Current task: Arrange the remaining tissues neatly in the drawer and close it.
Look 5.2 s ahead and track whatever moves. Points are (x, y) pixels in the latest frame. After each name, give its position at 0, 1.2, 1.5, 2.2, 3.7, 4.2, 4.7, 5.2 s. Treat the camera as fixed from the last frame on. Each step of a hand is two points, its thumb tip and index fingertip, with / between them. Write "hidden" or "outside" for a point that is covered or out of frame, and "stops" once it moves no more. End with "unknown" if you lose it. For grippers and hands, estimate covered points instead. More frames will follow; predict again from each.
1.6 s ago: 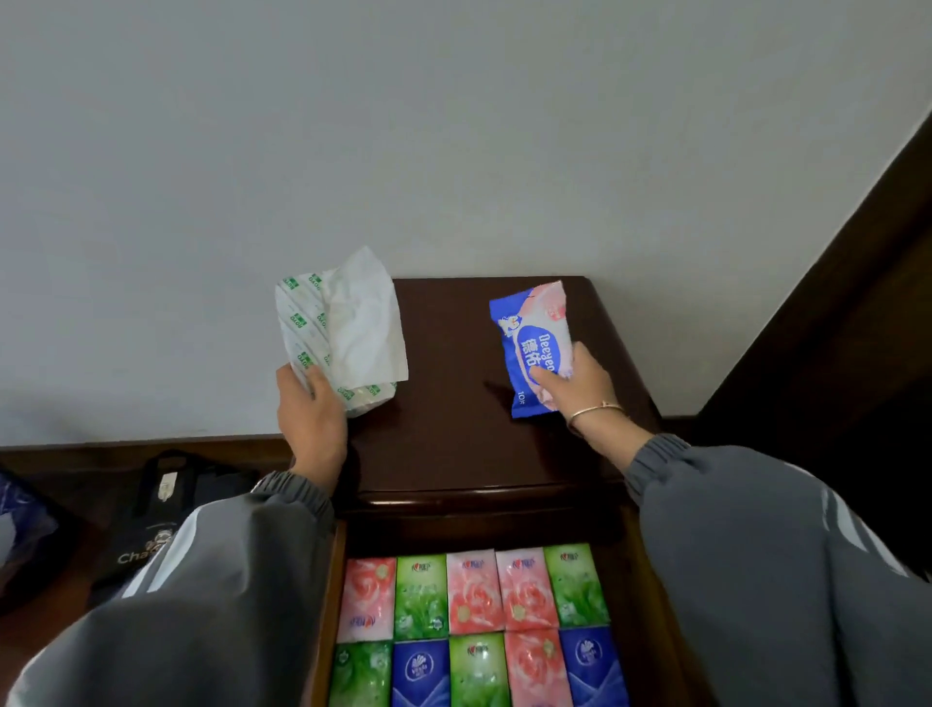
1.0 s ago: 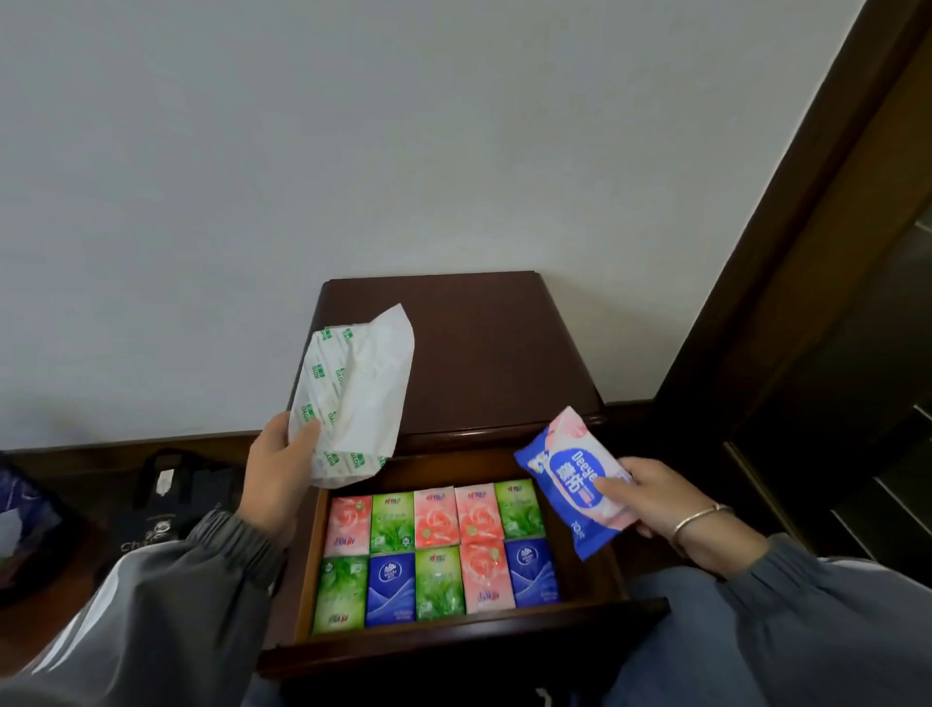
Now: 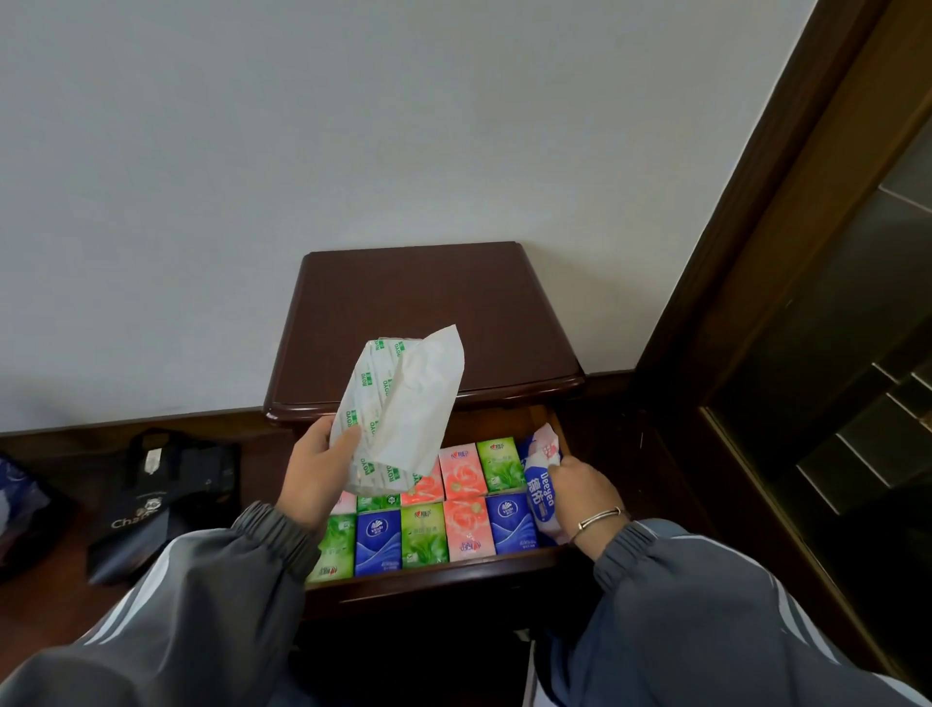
white and green soft tissue pack: (398, 413) (406, 435) (409, 439) (332, 416) (402, 372) (478, 464) (441, 410) (303, 417)
blue and pink wet wipes pack: (543, 483) (546, 487) (548, 488) (543, 486) (403, 417) (474, 412) (461, 443) (504, 424)
left hand: (356, 424)/(368, 424) (359, 443)/(369, 441) (362, 447)/(371, 444) (294, 440)/(301, 436) (391, 421)/(395, 422) (331, 430)/(342, 437) (416, 422)/(452, 423) (294, 433)/(298, 414)
right hand: (534, 521)/(551, 471) (550, 493)/(538, 456) (546, 451)/(557, 428) (539, 477)/(559, 451) (446, 439)/(444, 436) (516, 419)/(505, 415) (507, 452)/(489, 449) (542, 436)/(534, 424)

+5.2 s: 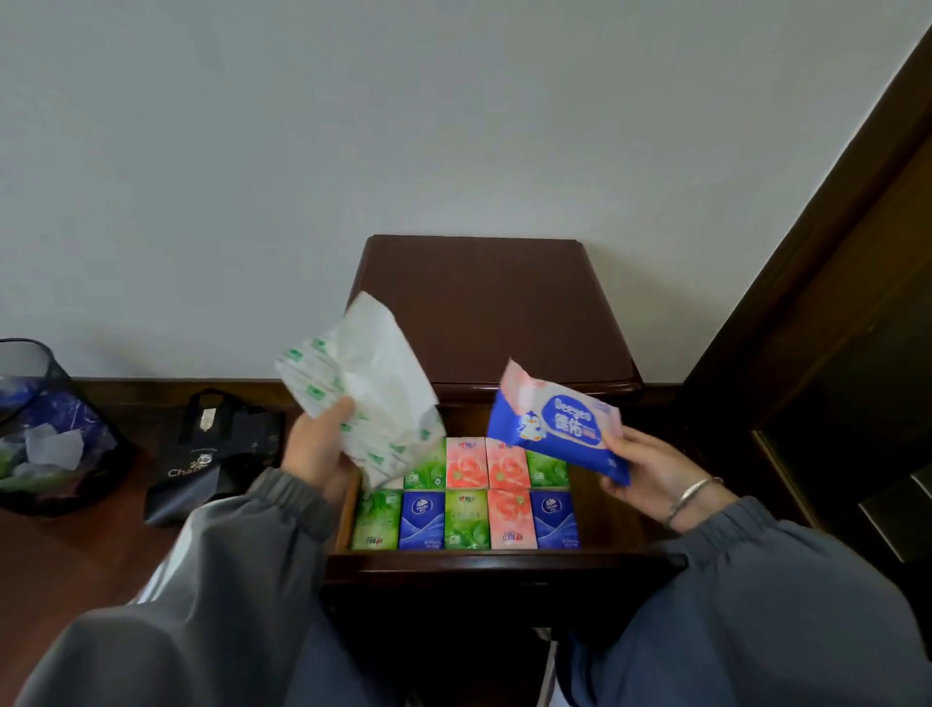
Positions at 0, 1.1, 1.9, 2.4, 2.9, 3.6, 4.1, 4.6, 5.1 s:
white and green soft tissue pack: (364, 394) (257, 434) (260, 438) (275, 437) (292, 433) (312, 434) (464, 399) (524, 486) (544, 518)
blue and pink wet wipes pack: (559, 423) (426, 417) (411, 414) (424, 416) stops
pink pocket tissue pack: (508, 465) hidden (531, 452) (514, 450) (520, 455) (507, 461) stops
left hand: (355, 407)/(359, 390) (251, 439)/(247, 431) (257, 441)/(259, 431) (269, 441)/(270, 433) (289, 437)/(290, 428) (304, 434)/(312, 421) (449, 403)/(475, 396) (473, 421)/(495, 463) (512, 477)/(522, 457)
right hand: (597, 440)/(590, 427) (469, 422)/(483, 440) (471, 424)/(469, 424) (506, 453)/(508, 425) (530, 435)/(540, 431) (514, 435)/(515, 439) (507, 429)/(505, 418) (570, 472)/(556, 453) (575, 484)/(572, 485)

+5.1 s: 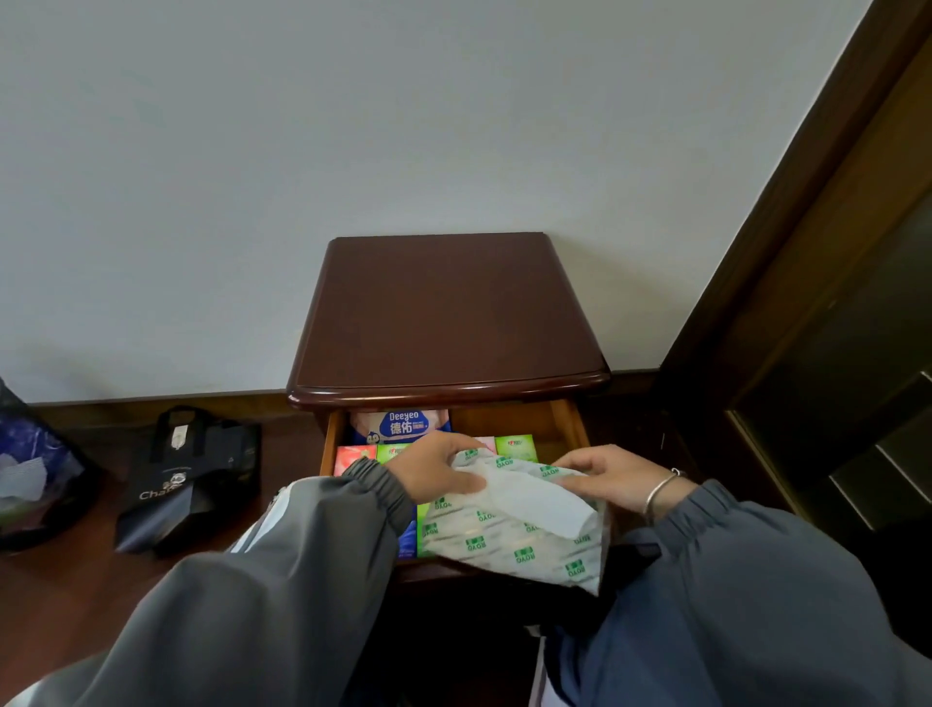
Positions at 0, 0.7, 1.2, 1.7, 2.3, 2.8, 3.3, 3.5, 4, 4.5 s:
white and green soft tissue pack: (515, 519) (550, 451) (491, 445) (437, 429) (421, 436) (422, 435) (411, 430) stops
left hand: (482, 479)/(492, 457) (487, 496)/(484, 462) (456, 472)/(460, 468) (399, 458)/(398, 458) (395, 463)/(363, 421) (377, 444)/(368, 434) (391, 463)/(384, 431) (384, 478)/(379, 440) (390, 473)/(383, 434) (356, 638)/(377, 528)
right hand: (544, 482)/(542, 482) (573, 467)/(566, 471) (514, 469)/(508, 466) (436, 470)/(432, 475) (484, 441)/(482, 429) (484, 440)/(487, 439) (461, 422)/(463, 426) (461, 436)/(459, 427) (497, 481)/(488, 457) (521, 583)/(497, 506)

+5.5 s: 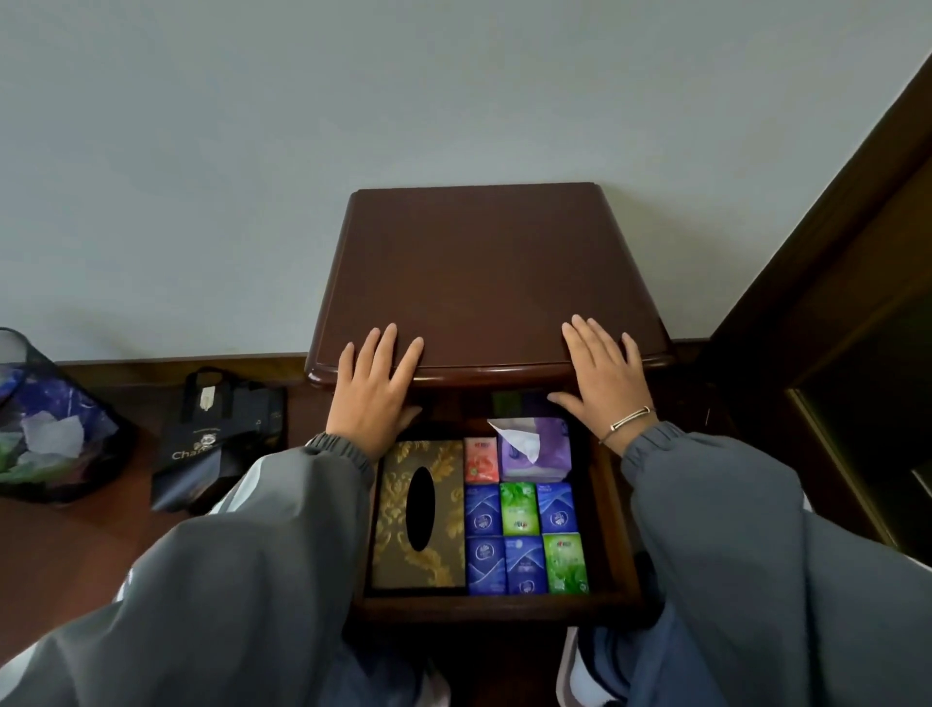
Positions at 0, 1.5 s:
wooden drawer with gold-patterned tissue box: (495, 519) (487, 452)
left hand: (411, 410)/(409, 342) (401, 484)/(392, 481)
right hand: (552, 397)/(569, 326) (545, 475)/(561, 464)

